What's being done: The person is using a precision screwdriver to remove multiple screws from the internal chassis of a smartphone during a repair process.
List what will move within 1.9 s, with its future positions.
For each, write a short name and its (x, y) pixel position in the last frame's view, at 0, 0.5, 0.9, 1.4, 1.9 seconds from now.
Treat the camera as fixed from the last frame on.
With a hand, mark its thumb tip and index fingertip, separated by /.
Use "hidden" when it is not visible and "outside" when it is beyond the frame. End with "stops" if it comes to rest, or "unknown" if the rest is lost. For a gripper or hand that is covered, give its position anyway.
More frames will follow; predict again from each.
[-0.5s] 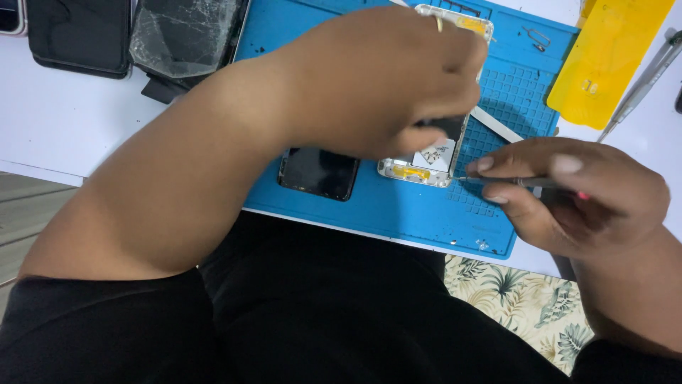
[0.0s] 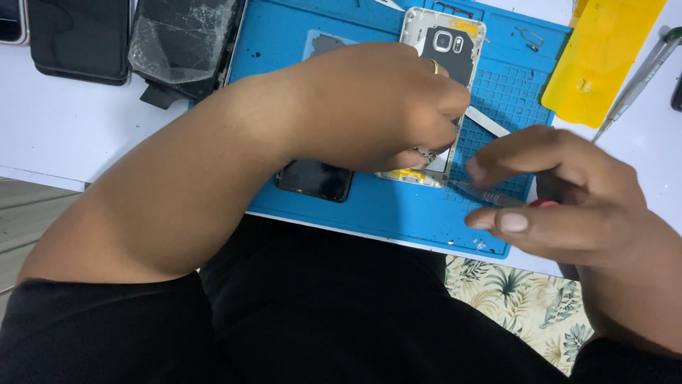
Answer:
silver precision screwdriver with red cap: (498, 198) (524, 168) (601, 118) (608, 108) (595, 103)
left hand: (416, 150)/(419, 142) (417, 121)/(429, 131) (438, 169)/(438, 157) (441, 174)/(427, 169) (425, 135)/(426, 153)
right hand: (484, 213)/(498, 206) (512, 184)/(552, 140) (583, 119)/(577, 102) (609, 106)/(592, 88) (624, 93)/(599, 80)

